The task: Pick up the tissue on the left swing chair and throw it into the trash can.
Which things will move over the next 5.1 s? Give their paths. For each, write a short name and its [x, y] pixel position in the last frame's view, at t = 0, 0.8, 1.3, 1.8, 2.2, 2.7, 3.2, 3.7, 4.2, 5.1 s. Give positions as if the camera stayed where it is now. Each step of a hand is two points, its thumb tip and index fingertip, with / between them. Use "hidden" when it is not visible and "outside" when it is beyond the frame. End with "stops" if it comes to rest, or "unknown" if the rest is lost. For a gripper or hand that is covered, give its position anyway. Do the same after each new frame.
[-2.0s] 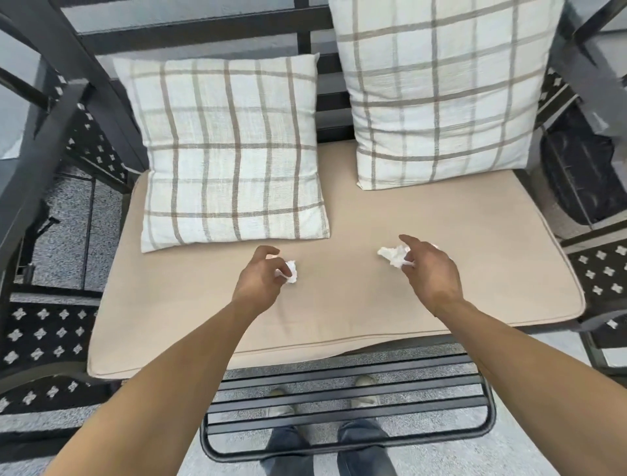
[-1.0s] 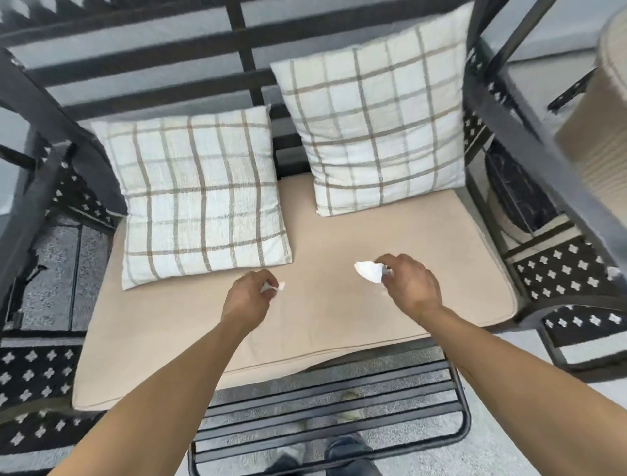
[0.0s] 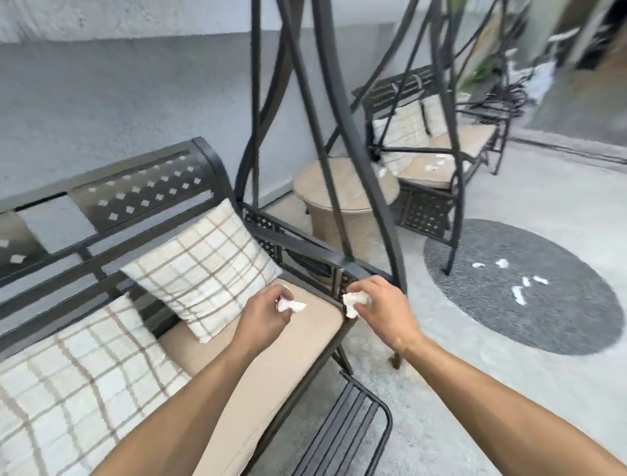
small crumpled white tissue: [290, 305] outside hidden hidden hidden hidden hidden hidden outside hidden
crumpled white tissue: [354, 302] outside hidden hidden hidden hidden hidden hidden hidden hidden
left hand: [288, 312]/[293, 302] outside unknown
right hand: [358, 304]/[348, 291] outside unknown

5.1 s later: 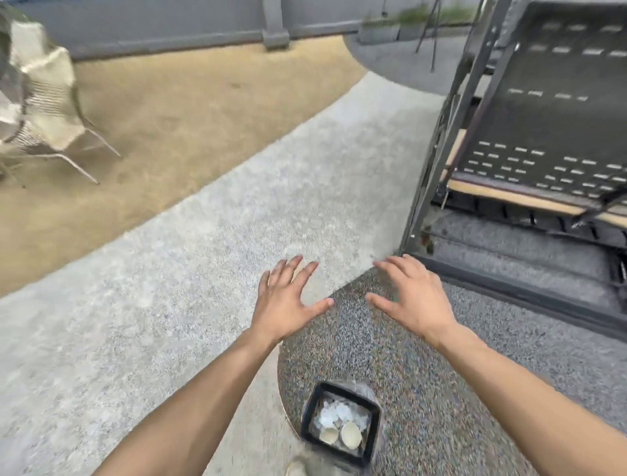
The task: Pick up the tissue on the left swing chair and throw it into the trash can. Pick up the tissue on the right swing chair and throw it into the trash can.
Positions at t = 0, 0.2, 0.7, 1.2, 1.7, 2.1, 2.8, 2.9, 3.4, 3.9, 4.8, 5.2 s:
left hand: [331, 298]/[313, 258] [316, 285]/[289, 240] [105, 430]/[36, 382] unknown
right hand: [368, 293]/[376, 258] [370, 271]/[373, 227] [199, 358]/[181, 292] unknown

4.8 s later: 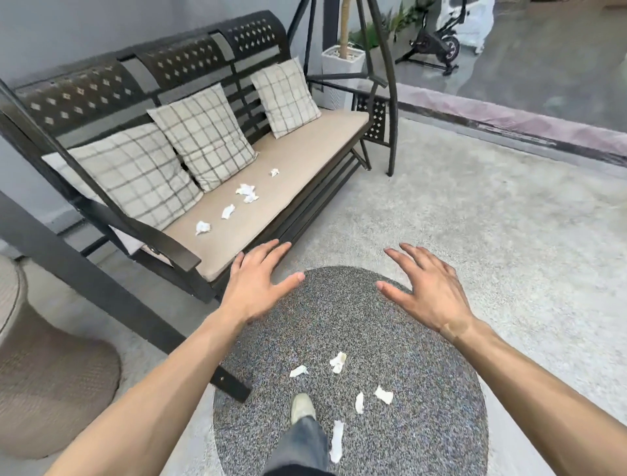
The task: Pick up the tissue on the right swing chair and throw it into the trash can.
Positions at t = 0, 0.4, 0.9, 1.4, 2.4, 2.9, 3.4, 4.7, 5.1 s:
crumpled white tissue: [203, 228] [203, 228] [203, 228] [203, 228] [203, 228] [203, 228] [203, 228] [247, 193] [249, 189]
oblong crumpled white tissue: [228, 211] [228, 211] [228, 211] [228, 211] [228, 211] [228, 211] [228, 211] [256, 193] [255, 187]
crumpled white tissue: [251, 197] [251, 197] [251, 197] [251, 197] [251, 197] [251, 197] [251, 197] [274, 175] [272, 169]
left hand: [302, 270]/[289, 238] [284, 199]/[272, 180] [278, 154]/[263, 145] [266, 148]/[247, 145] [198, 160]/[182, 163] [209, 180]/[193, 187] [229, 207]/[202, 217] [246, 192]/[242, 190] [243, 187]/[245, 188]
right hand: [377, 277]/[387, 242] [339, 200]/[346, 177] [326, 144]/[326, 130] [314, 129]/[307, 121] [238, 137]/[230, 132] [243, 160]/[236, 158] [249, 195]/[245, 194] [275, 173]/[275, 176] [275, 168]/[270, 169]

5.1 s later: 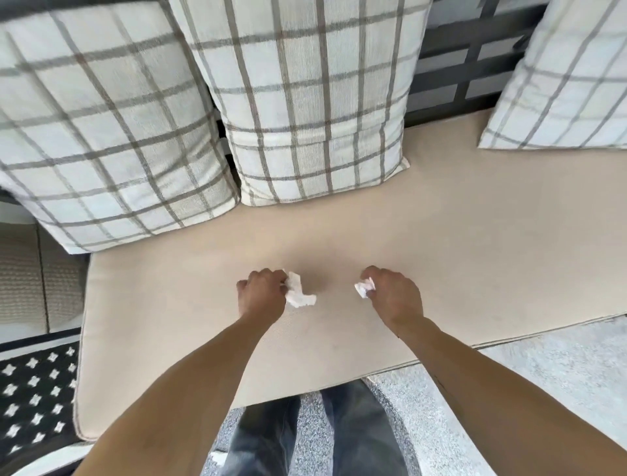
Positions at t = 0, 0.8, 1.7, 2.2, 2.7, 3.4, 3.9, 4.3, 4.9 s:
crumpled white tissue: [291, 285] outside hidden hidden hidden hidden hidden hidden hidden
oblong crumpled white tissue: [301, 297] outside hidden hidden hidden hidden hidden hidden hidden
crumpled white tissue: [364, 288] outside hidden hidden hidden hidden hidden hidden hidden
large crumpled white tissue: [295, 289] outside hidden hidden hidden hidden hidden hidden hidden
tiny crumpled white tissue: [366, 286] outside hidden hidden hidden hidden hidden hidden hidden
left hand: [276, 283]/[283, 282] outside unknown
right hand: [373, 287]/[364, 276] outside unknown

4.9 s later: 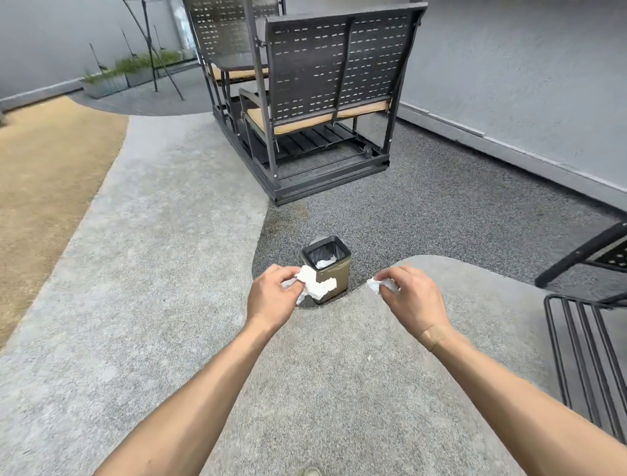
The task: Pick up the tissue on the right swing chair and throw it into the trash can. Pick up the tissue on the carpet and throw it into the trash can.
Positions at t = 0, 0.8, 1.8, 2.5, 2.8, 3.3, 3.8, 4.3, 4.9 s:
crumpled white tissue: [306, 276] [318, 171] [303, 174] [316, 247] [318, 237] hidden hidden hidden hidden
oblong crumpled white tissue: [320, 288] [328, 175] [310, 175] [320, 245] [319, 238] hidden hidden hidden hidden
crumpled white tissue: [381, 286] [362, 169] [333, 174] [335, 242] hidden hidden hidden hidden hidden
large crumpled white tissue: [312, 282] [322, 174] [307, 177] [319, 247] [319, 237] hidden hidden hidden hidden
tiny crumpled white tissue: [381, 286] [362, 169] [333, 174] [335, 242] hidden hidden hidden hidden hidden
left hand: [302, 275]/[303, 265] [315, 171]/[316, 166] [302, 175]/[300, 175] [316, 245]/[312, 248] [314, 235]/[311, 239] [293, 150]/[285, 147] [257, 109]/[234, 103] [212, 166]/[172, 169] [300, 452]/outside
right hand: [381, 282]/[376, 277] [361, 167]/[359, 164] [331, 174]/[330, 172] [335, 241]/[334, 239] [334, 232]/[333, 230] [307, 142]/[305, 135] [275, 101]/[266, 91] [224, 144]/[197, 132] [247, 368]/[172, 400]

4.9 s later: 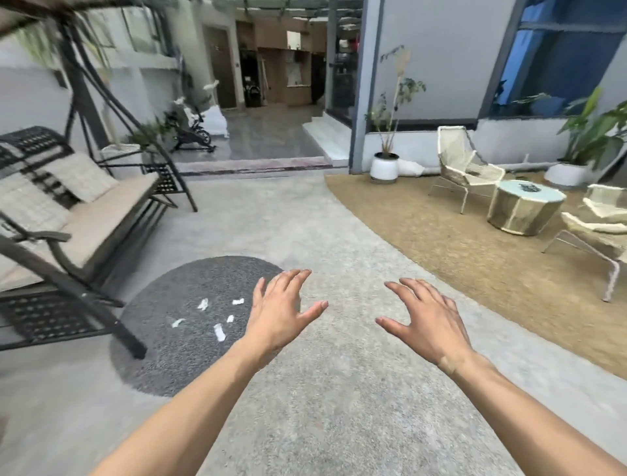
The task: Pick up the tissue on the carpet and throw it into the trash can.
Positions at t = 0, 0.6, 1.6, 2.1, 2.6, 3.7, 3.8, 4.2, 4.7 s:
left hand: [323, 301]/[308, 270] [204, 275]/[186, 258] [179, 226]/[164, 222] [161, 215]/[147, 213] [172, 209]/[157, 210] [211, 315]/[201, 308] [215, 325]/[206, 316] [222, 336]/[216, 324] [215, 337]/[216, 335]
right hand: [377, 316]/[386, 280] [258, 266]/[260, 241] [219, 217]/[220, 206] [197, 206]/[198, 196] [196, 197]/[194, 193] [227, 290]/[223, 289] [231, 297]/[226, 295] [239, 304]/[233, 303] [236, 306]/[234, 308]

